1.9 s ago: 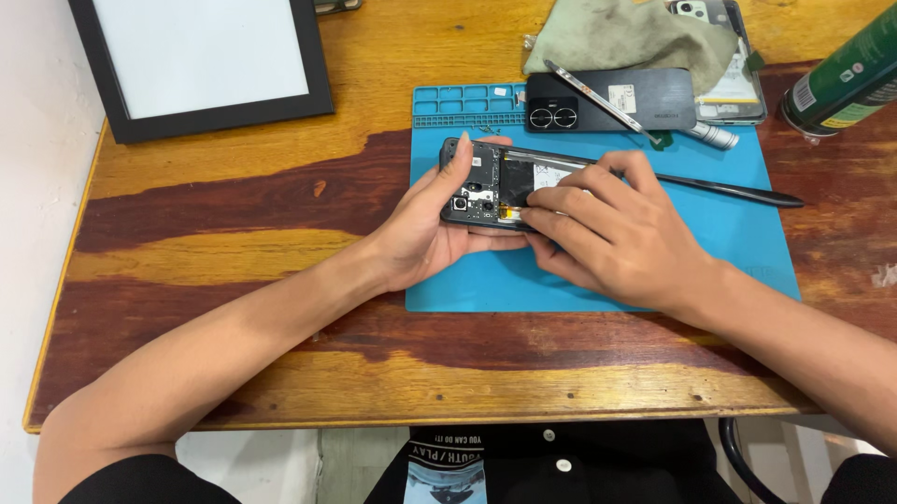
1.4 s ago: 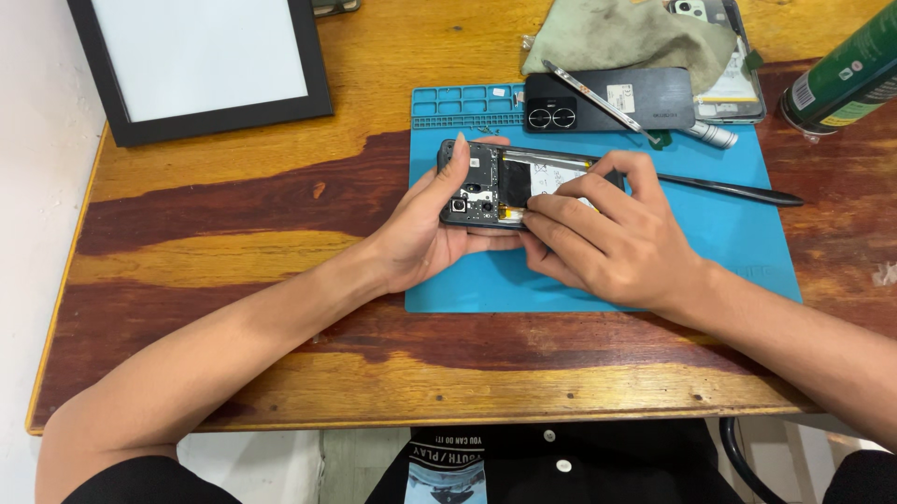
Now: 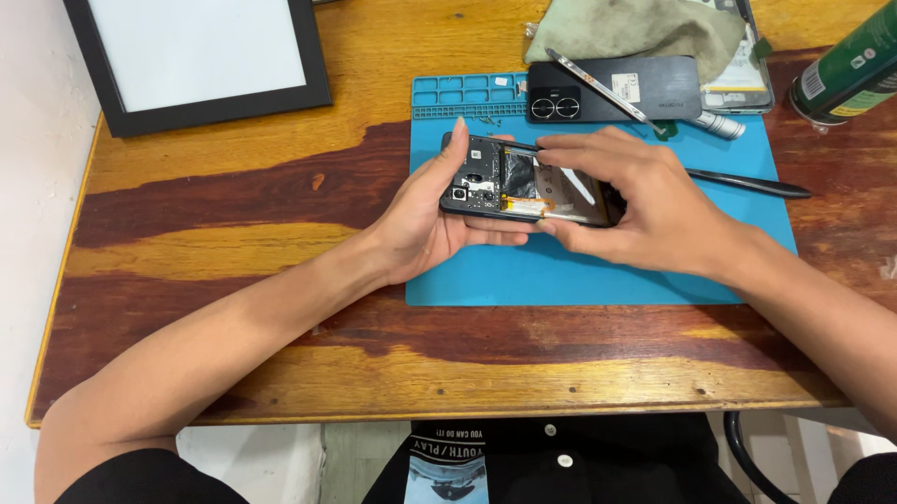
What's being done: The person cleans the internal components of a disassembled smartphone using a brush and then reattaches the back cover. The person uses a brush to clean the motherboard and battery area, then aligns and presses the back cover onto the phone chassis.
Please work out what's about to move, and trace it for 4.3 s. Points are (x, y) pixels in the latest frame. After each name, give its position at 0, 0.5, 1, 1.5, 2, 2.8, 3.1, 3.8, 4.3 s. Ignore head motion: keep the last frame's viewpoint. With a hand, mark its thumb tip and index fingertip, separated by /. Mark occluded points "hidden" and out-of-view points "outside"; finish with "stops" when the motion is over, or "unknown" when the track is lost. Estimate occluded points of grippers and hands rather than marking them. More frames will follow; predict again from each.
opened smartphone with exposed battery: (528, 182) (527, 180) (526, 136) (521, 137) (538, 166) (529, 174) (530, 184) (537, 191) (533, 227)
left hand: (453, 123)/(519, 142) (462, 132)/(520, 135) (425, 112)/(504, 126) (411, 103)/(500, 121) (452, 139)/(522, 146) (434, 119)/(504, 146) (438, 118)/(486, 159) (488, 201)/(496, 175) (515, 237)/(505, 221)
right hand: (551, 232)/(543, 158) (547, 240)/(550, 133) (578, 160)/(588, 131) (619, 118)/(602, 189) (656, 89)/(604, 146) (629, 104)/(592, 168) (619, 115)/(590, 174) (583, 200)/(584, 179) (552, 241)/(551, 213)

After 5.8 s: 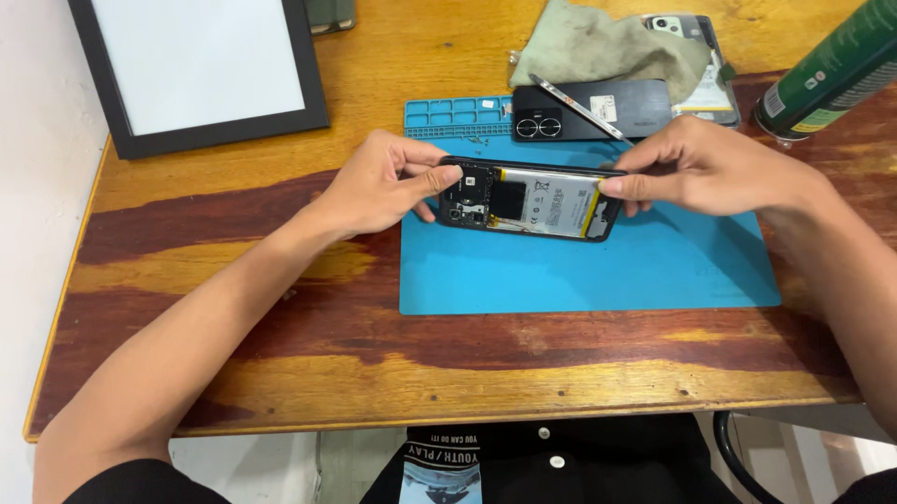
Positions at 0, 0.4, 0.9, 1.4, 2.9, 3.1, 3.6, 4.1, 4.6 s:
opened smartphone with exposed battery: (530, 200) (531, 214) (530, 223) (527, 200) (521, 173) (528, 166) (544, 140) (531, 213) (530, 242)
left hand: (458, 175)/(466, 179) (504, 213)/(500, 198) (509, 221)/(509, 207) (466, 201)/(472, 188) (504, 220)/(468, 145) (502, 221)/(474, 151) (466, 180)/(494, 136) (454, 247)/(452, 177) (455, 291)/(452, 210)
right hand: (610, 193)/(603, 198) (567, 219)/(566, 200) (555, 225)/(557, 214) (592, 234)/(584, 199) (554, 217)/(569, 141) (570, 210)/(576, 141) (587, 188)/(588, 126) (574, 265)/(594, 161) (587, 254)/(597, 190)

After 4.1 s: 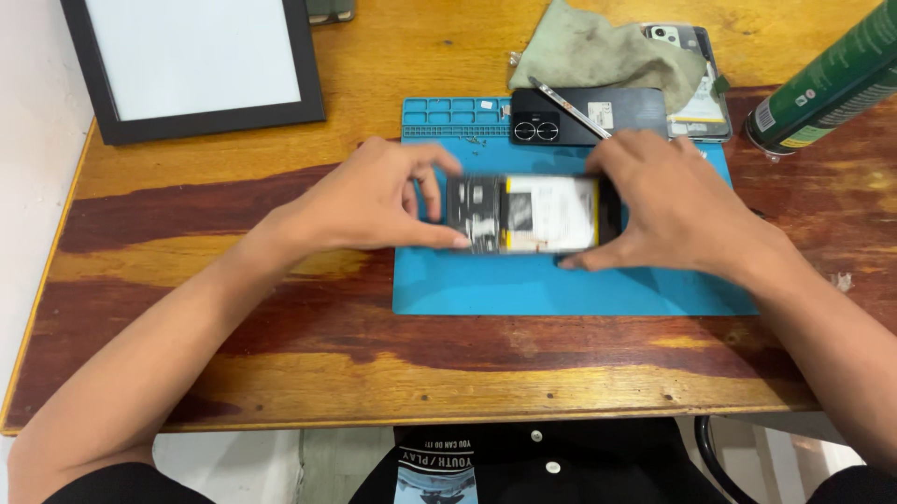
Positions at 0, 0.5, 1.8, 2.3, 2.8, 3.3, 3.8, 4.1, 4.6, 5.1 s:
opened smartphone with exposed battery: (533, 214) (533, 245) stops
silver precision screwdriver: (692, 148) (692, 148) (692, 148) (676, 151) (689, 115) (705, 115) (654, 124) (558, 127) (543, 139) (559, 142)
black phone back cover: (589, 115) (589, 115) (589, 115) (589, 115) (596, 98) (603, 106) stops
metal tweezers: (579, 115) (579, 115) (579, 115) (579, 115) (581, 106) (563, 88) stops
left hand: (454, 246)/(454, 175) (453, 291)/(452, 208) (456, 150)/(465, 146) (458, 153)/(463, 142) (461, 143)/(457, 141) (476, 180)/(471, 174) (472, 193)/(470, 189) (473, 194)/(470, 188) (479, 205)/(476, 197) (479, 202)/(482, 199)
right hand: (573, 269)/(597, 165) (587, 259)/(599, 194) (699, 152)/(701, 129) (693, 162)/(703, 137) (717, 121)/(734, 102) (697, 118)/(708, 97) (635, 130)/(634, 110) (558, 131)/(579, 63) (526, 149)/(542, 84) (520, 158)/(538, 97)

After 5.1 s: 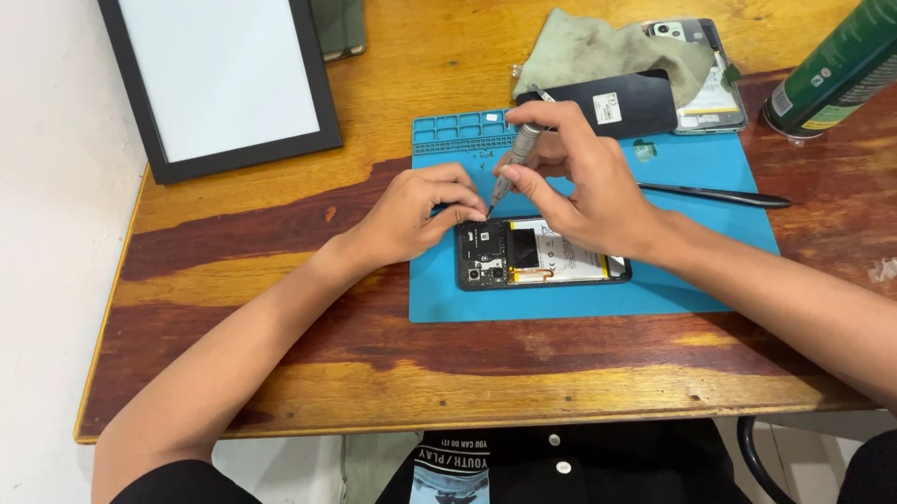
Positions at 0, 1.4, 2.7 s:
left hand: (479, 216)/(482, 213) (477, 241)/(485, 216) (475, 207)/(470, 210)
right hand: (508, 173)/(517, 115) (512, 177)/(514, 124) (525, 164)/(545, 106)

